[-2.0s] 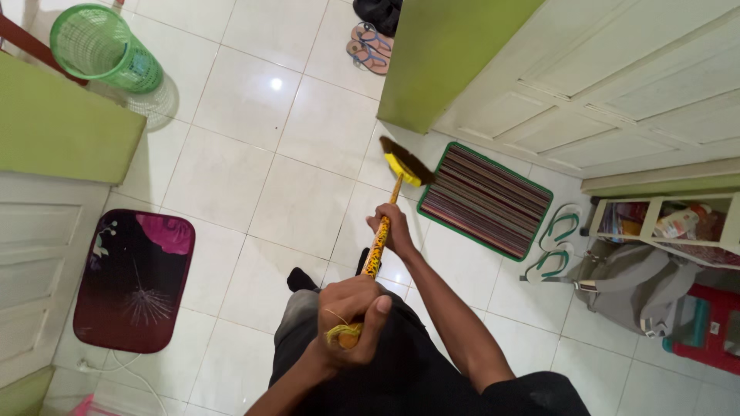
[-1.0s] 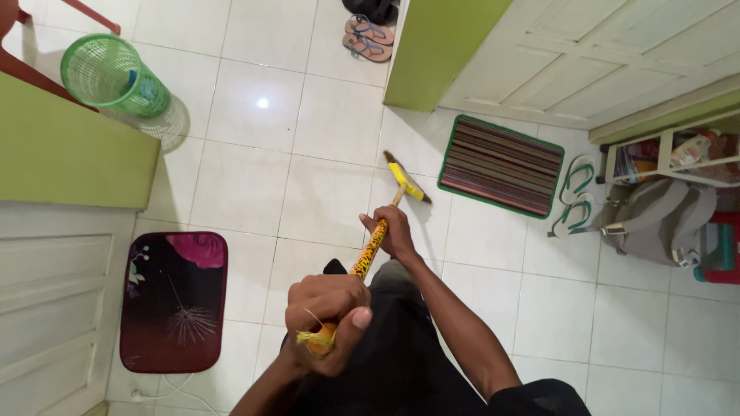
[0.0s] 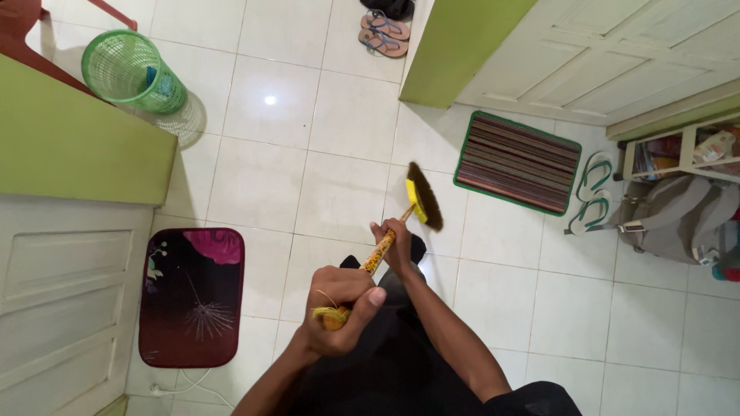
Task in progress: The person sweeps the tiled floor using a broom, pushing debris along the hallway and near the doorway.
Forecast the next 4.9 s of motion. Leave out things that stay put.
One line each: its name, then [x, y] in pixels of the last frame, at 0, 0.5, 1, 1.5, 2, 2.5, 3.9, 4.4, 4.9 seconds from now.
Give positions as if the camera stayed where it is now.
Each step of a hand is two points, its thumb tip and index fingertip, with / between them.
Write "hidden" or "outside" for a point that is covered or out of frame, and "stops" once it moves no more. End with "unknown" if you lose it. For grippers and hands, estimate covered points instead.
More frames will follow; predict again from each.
yellow broom with patterned handle: [386, 240] [367, 246] [392, 257] [420, 253] [403, 246] [358, 207] [292, 170] [286, 172] [322, 199]
left hand: [379, 289]/[357, 316] [324, 329]/[303, 351] [321, 371]/[310, 380] [388, 265]/[371, 303] [397, 274]/[378, 312] [367, 230]/[333, 257] [227, 153]/[188, 176] [211, 182]/[169, 199] [198, 191]/[186, 222]
right hand: [372, 224]/[387, 236] [348, 235]/[367, 242] [378, 247]/[397, 252] [403, 245]/[419, 250] [382, 239]/[400, 244] [348, 202]/[366, 208] [310, 175]/[320, 189] [301, 171]/[315, 186] [330, 201]/[346, 217]

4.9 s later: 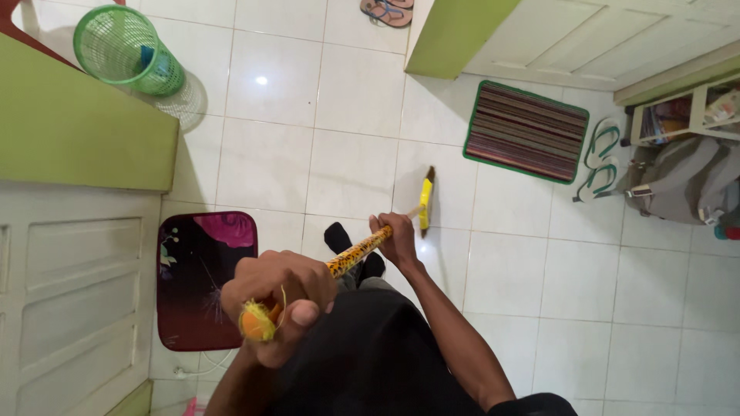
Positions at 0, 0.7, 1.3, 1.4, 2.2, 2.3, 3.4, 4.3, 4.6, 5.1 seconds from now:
yellow broom with patterned handle: [380, 236] [392, 247] [315, 215] [304, 207] [340, 180] [362, 178] [371, 166] [423, 135] [410, 145] [379, 170]
left hand: [309, 299]/[287, 318] [376, 260]/[341, 293] [281, 261]/[228, 280] [263, 255]/[211, 269] [254, 185]/[211, 203] [298, 183]/[260, 205] [383, 184]/[348, 220] [412, 158]/[394, 195] [423, 179]/[402, 213] [400, 203]/[375, 239]
right hand: [370, 217]/[387, 233] [384, 231]/[397, 244] [323, 194]/[335, 212] [315, 187]/[328, 206] [356, 175]/[370, 190] [372, 174]/[387, 187] [351, 168]/[372, 173] [411, 139]/[423, 141] [396, 153]/[409, 152] [371, 179]/[387, 178]

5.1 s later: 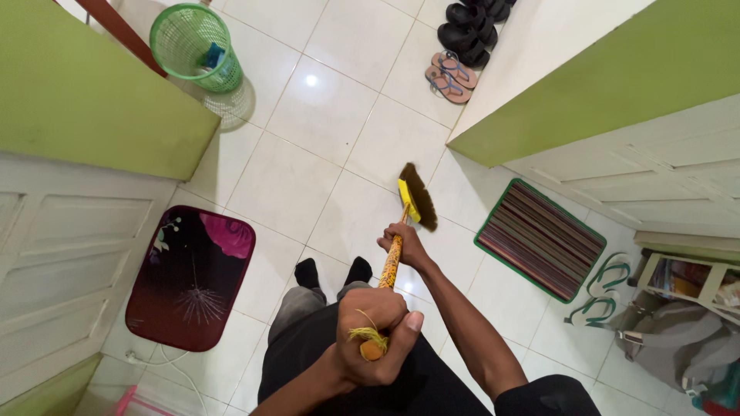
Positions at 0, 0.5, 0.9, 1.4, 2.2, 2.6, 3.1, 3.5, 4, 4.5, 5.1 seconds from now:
yellow broom with patterned handle: [394, 247] [355, 253] [348, 245] [376, 252] [375, 239] [379, 230] [387, 249] [372, 220] [333, 169] [319, 136] [408, 201]
left hand: [416, 314]/[383, 339] [349, 320]/[311, 345] [269, 319]/[236, 340] [321, 269]/[291, 290] [393, 287]/[345, 312] [387, 312]/[337, 323] [346, 290]/[298, 305] [349, 205]/[302, 221] [301, 152]/[253, 159] [207, 81]/[166, 86] [369, 185]/[330, 191]
right hand: [380, 241]/[395, 245] [347, 247]/[366, 250] [350, 233]/[367, 240] [380, 240]/[393, 253] [361, 219]/[374, 235] [362, 202]/[378, 224] [373, 225]/[386, 250] [362, 208]/[369, 229] [336, 167]/[342, 187] [328, 142]/[338, 168] [401, 198]/[411, 217]

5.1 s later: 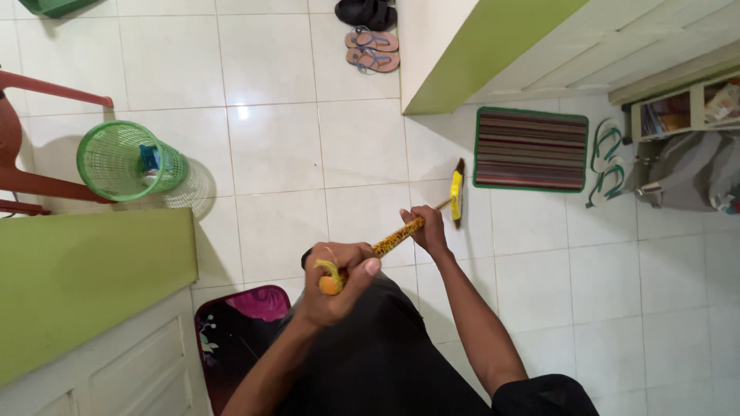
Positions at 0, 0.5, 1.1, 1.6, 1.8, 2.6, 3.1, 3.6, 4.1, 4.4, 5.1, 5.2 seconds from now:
yellow broom with patterned handle: [413, 225] [409, 236] [405, 245] [414, 256] [399, 251] [292, 211] [261, 196] [284, 216] [268, 203] [258, 200] [339, 184] [355, 180]
left hand: [375, 260]/[342, 284] [406, 282]/[373, 317] [407, 344]/[368, 371] [375, 276]/[351, 306] [366, 266]/[336, 301] [252, 247]/[205, 276] [107, 230]/[73, 255] [175, 191]/[160, 226] [197, 211]/[152, 239] [190, 232]/[136, 255] [250, 197]/[216, 225] [282, 191]/[249, 220]
right hand: [401, 212]/[420, 224] [384, 220]/[402, 229] [374, 226]/[397, 236] [392, 240]/[414, 255] [378, 235]/[399, 250] [296, 196]/[313, 212] [281, 186]/[301, 201] [305, 208]/[319, 226] [286, 192]/[300, 208] [274, 189]/[291, 207] [344, 175]/[363, 191] [357, 173]/[374, 189]

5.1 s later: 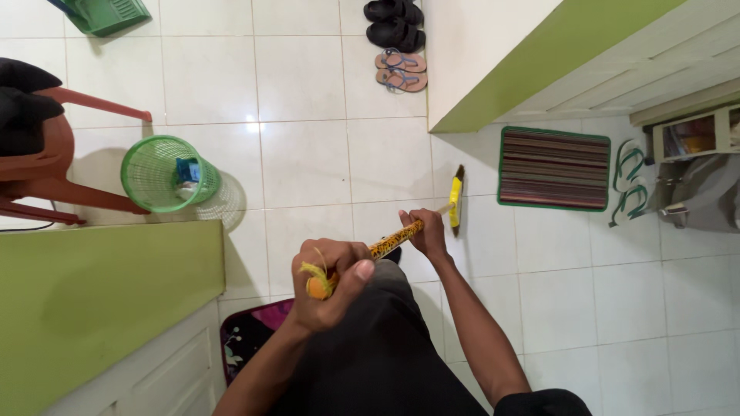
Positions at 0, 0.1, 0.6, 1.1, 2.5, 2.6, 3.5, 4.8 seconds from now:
yellow broom with patterned handle: [413, 229] [427, 225] [457, 207] [436, 215] [421, 212] [412, 219] [393, 267] [422, 255]
left hand: [366, 259]/[332, 286] [391, 252]/[357, 279] [445, 239]/[427, 269] [447, 253]/[435, 289] [440, 266]/[421, 298] [427, 274]/[408, 305] [429, 362]/[390, 391] [392, 257]/[380, 295]
right hand: [400, 212]/[418, 227] [411, 209]/[427, 225] [435, 205]/[449, 208] [410, 217]/[421, 217] [407, 210]/[420, 208] [400, 214]/[414, 212] [377, 254]/[396, 252] [400, 244]/[421, 255]

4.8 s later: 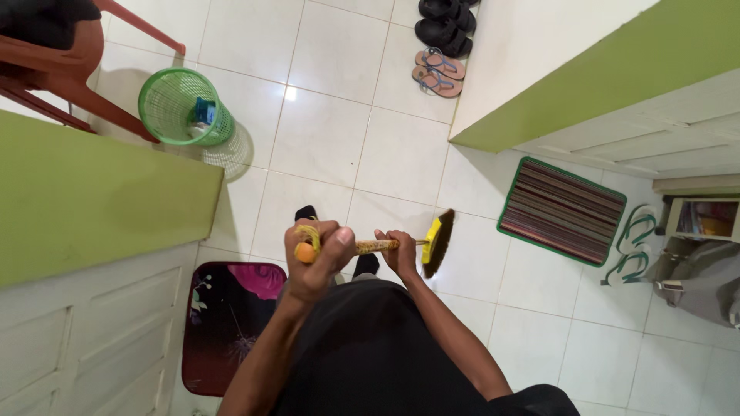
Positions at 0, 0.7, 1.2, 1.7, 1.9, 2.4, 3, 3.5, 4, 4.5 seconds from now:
yellow broom with patterned handle: [387, 244] [306, 176] [279, 150] [340, 194] [360, 211] [329, 185] [281, 147] [308, 184] [343, 219] [300, 185]
left hand: [344, 228]/[322, 264] [237, 149]/[206, 177] [171, 123]/[141, 152] [229, 164]/[197, 188] [282, 182]/[255, 211] [271, 173]/[236, 197] [182, 141]/[149, 162] [192, 150]/[174, 176] [270, 167]/[247, 195] [224, 128]/[197, 160]
right hand: [375, 231]/[392, 249] [316, 173]/[330, 194] [292, 152]/[311, 176] [342, 189]/[356, 212] [358, 203]/[372, 224] [331, 180]/[345, 199] [291, 148]/[310, 168] [319, 180]/[331, 204] [345, 210]/[357, 232] [308, 183]/[318, 205]

